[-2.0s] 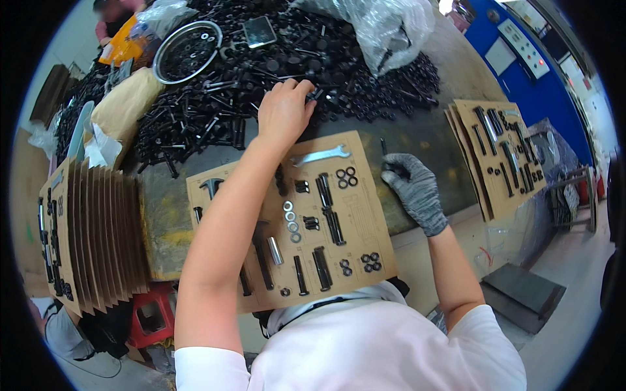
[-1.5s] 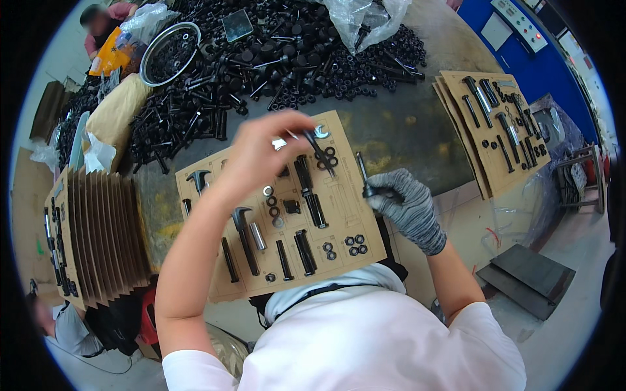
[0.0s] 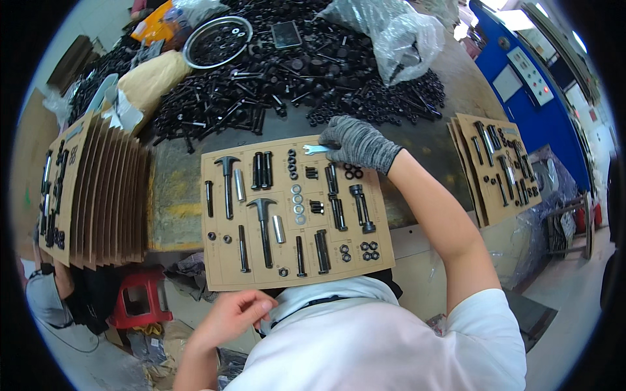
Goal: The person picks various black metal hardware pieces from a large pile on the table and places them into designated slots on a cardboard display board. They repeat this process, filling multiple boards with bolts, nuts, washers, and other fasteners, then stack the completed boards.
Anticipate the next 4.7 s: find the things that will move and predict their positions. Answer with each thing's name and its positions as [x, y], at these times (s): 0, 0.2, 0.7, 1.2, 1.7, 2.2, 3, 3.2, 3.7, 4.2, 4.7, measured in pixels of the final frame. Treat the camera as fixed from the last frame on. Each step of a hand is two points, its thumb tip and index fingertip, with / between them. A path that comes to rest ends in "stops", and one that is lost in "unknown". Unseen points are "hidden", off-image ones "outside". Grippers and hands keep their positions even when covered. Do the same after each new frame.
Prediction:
cardboard hardware display board: [296, 211] [296, 211] [294, 209] [315, 190] [408, 150] [493, 148] [496, 169] [493, 161] [496, 163] [496, 153] [496, 153]
left hand: [268, 304]/[275, 306] [276, 301]/[285, 301] [289, 283]/[294, 273] [281, 264]/[290, 256] [341, 175]/[344, 170] [453, 98]/[456, 103] [492, 119]/[494, 125] [487, 116]/[489, 121] [488, 115]/[489, 121] [427, 84]/[429, 84] [74, 284]/[69, 277]
right hand: [330, 151]/[327, 140] [331, 151]/[327, 141] [309, 136]/[302, 134] [356, 123]/[344, 119] [471, 132]/[465, 122] [534, 187]/[531, 181] [513, 225]/[513, 221] [506, 220]/[505, 216] [500, 221]/[500, 218] [514, 218]/[516, 212] [241, 92]/[231, 87]

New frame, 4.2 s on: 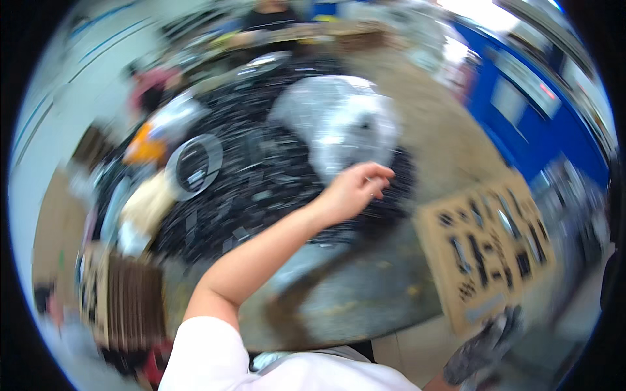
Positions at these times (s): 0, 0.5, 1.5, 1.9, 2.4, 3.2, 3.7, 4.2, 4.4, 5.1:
cardboard hardware display board: [93, 293] [93, 293] [101, 285] [138, 317] [243, 312] [268, 315] stops
bunch of black hex bolts: hidden hidden hidden hidden hidden hidden hidden [205, 245] [218, 274] [214, 280]
black hex bolt: hidden hidden hidden hidden hidden hidden hidden [221, 249] [221, 271] [229, 287]
left hand: [382, 182]/[390, 176] [101, 347]/[98, 341] [89, 330]/[91, 325] [121, 364]/[128, 354] [219, 368]/[236, 363] [189, 298]/[191, 297] [216, 252]/[217, 247] [212, 254]/[210, 249] [222, 281]/[215, 278] [226, 300]/[221, 292]
right hand: [506, 320]/[514, 307] [184, 248]/[179, 240] [104, 223]/[102, 218] [138, 225]/[138, 212] [268, 240]/[262, 233] [242, 244]/[230, 240] [247, 249]/[240, 249] [238, 248]/[233, 245] [241, 286]/[230, 279] [247, 287]/[245, 283]

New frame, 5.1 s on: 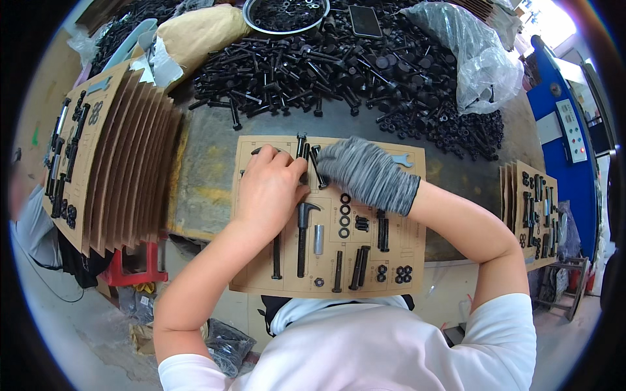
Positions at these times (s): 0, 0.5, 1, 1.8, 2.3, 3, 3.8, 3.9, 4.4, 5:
bunch of black hex bolts: [301, 152] [306, 160] [306, 164] [310, 165] [312, 168] stops
black round-head bolt: hidden hidden hidden hidden hidden [376, 101] [418, 236] [417, 238] stops
black round-head bolt: hidden hidden hidden hidden hidden [321, 54] [411, 225] [407, 228] stops
left hand: [301, 185]/[300, 172] [313, 189]/[305, 174] [306, 189]/[299, 168] [310, 189]/[306, 123] [309, 192]/[313, 123] [346, 81]/[342, 68] [408, 205]/[409, 195] [406, 208]/[403, 202] [392, 184]/[390, 173] [273, 121]/[268, 124]
right hand: [336, 172]/[329, 166] [325, 156]/[307, 138] [314, 144]/[311, 129] [321, 146]/[321, 134] [327, 157]/[317, 136] [377, 108]/[385, 97] [412, 258]/[413, 249] [410, 258]/[411, 250] [421, 263]/[422, 254] [391, 291]/[386, 264]

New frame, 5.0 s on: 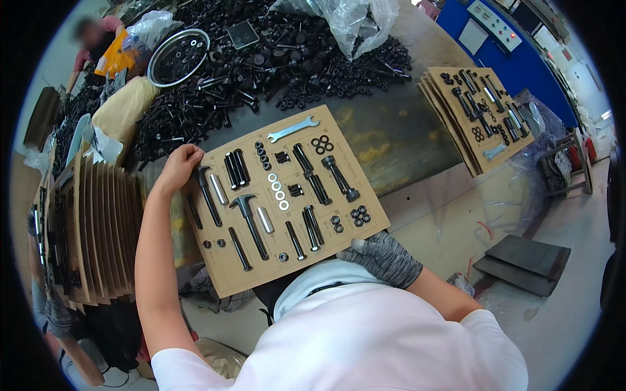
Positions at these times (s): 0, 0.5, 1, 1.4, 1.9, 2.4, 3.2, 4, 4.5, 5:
cardboard hardware display board: [277, 200] [340, 156] [498, 96] [498, 96] [485, 77] stops
cardboard hardware display board: [49, 235] [49, 235] [49, 235] [49, 235] [49, 235] [49, 235] [87, 222] [74, 235] [129, 229] [145, 233]
left hand: [201, 151]/[200, 156] [240, 96]/[238, 104] [418, 44]/[413, 50] [440, 62]/[435, 64] [436, 69]/[427, 58] [64, 319]/[61, 319] [67, 306]/[67, 298] [66, 311]/[69, 295] [105, 309]/[112, 296] [63, 247]/[64, 245]
right hand: [355, 242]/[345, 221] [440, 198]/[420, 181] [540, 152]/[534, 145] [538, 152]/[534, 148] [516, 153]/[514, 147] [328, 6]/[317, 7] [73, 137]/[68, 139] [77, 127]/[79, 124] [131, 142]/[130, 143] [97, 116]/[99, 112]

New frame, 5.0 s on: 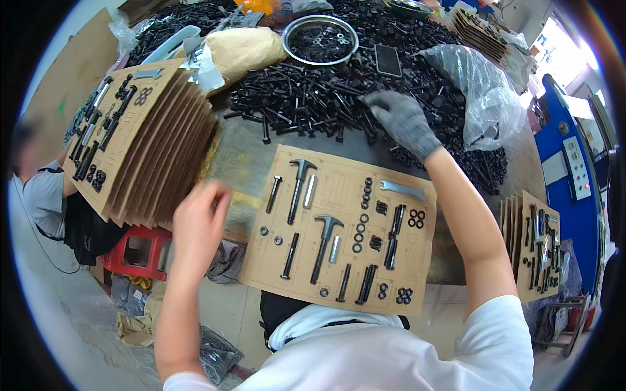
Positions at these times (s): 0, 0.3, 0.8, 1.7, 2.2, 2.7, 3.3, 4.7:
bunch of black hex bolts: hidden hidden [286, 109] [331, 183] [328, 186] [331, 190] stops
black hex bolt: hidden hidden [341, 68] [340, 185] [339, 189] stops
black round-head bolt: hidden hidden hidden hidden hidden hidden [396, 261] [412, 257]
black round-head bolt: hidden hidden hidden hidden hidden hidden [395, 154] [409, 251]
left hand: [232, 202]/[231, 199] [265, 140]/[265, 134] [279, 129]/[281, 127] [326, 205]/[339, 162] [327, 202]/[337, 147] [355, 114]/[360, 97] [395, 161]/[397, 142] [310, 301]/[315, 293]
right hand: [370, 109]/[365, 100] [337, 88]/[327, 78] [340, 78]/[343, 71] [341, 170]/[345, 162] [342, 173]/[344, 156] [367, 113]/[370, 102] [417, 275]/[422, 264] [378, 163]/[369, 157]

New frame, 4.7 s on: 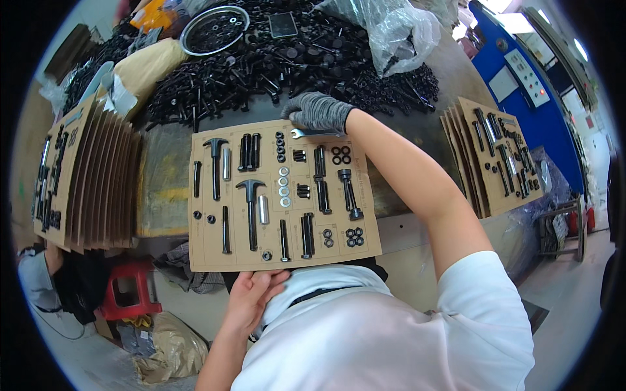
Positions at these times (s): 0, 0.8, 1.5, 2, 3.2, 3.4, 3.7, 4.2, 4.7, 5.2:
cardboard hardware display board: [282, 194] [328, 152] [479, 134] [498, 148] [492, 144] stops
cardboard hardware display board: [59, 171] [59, 171] [59, 171] [59, 171] [59, 171] [59, 171] [59, 171] [59, 171] [64, 170] [38, 199]
left hand: [264, 272]/[269, 263] [258, 203]/[262, 189] [441, 66]/[444, 68] [491, 91]/[494, 97] [473, 89]/[479, 93] [437, 61]/[443, 61] [141, 80]/[143, 61] [49, 242]/[52, 238] [42, 230]/[45, 226] [33, 264]/[38, 256]
right hand: [294, 118]/[287, 117] [398, 104]/[388, 95] [527, 177]/[525, 170] [518, 203]/[518, 200] [520, 216]/[519, 214] [524, 213]/[527, 210] [392, 105]/[385, 100] [87, 81]/[90, 78] [90, 82]/[86, 80] [79, 69]/[79, 64]

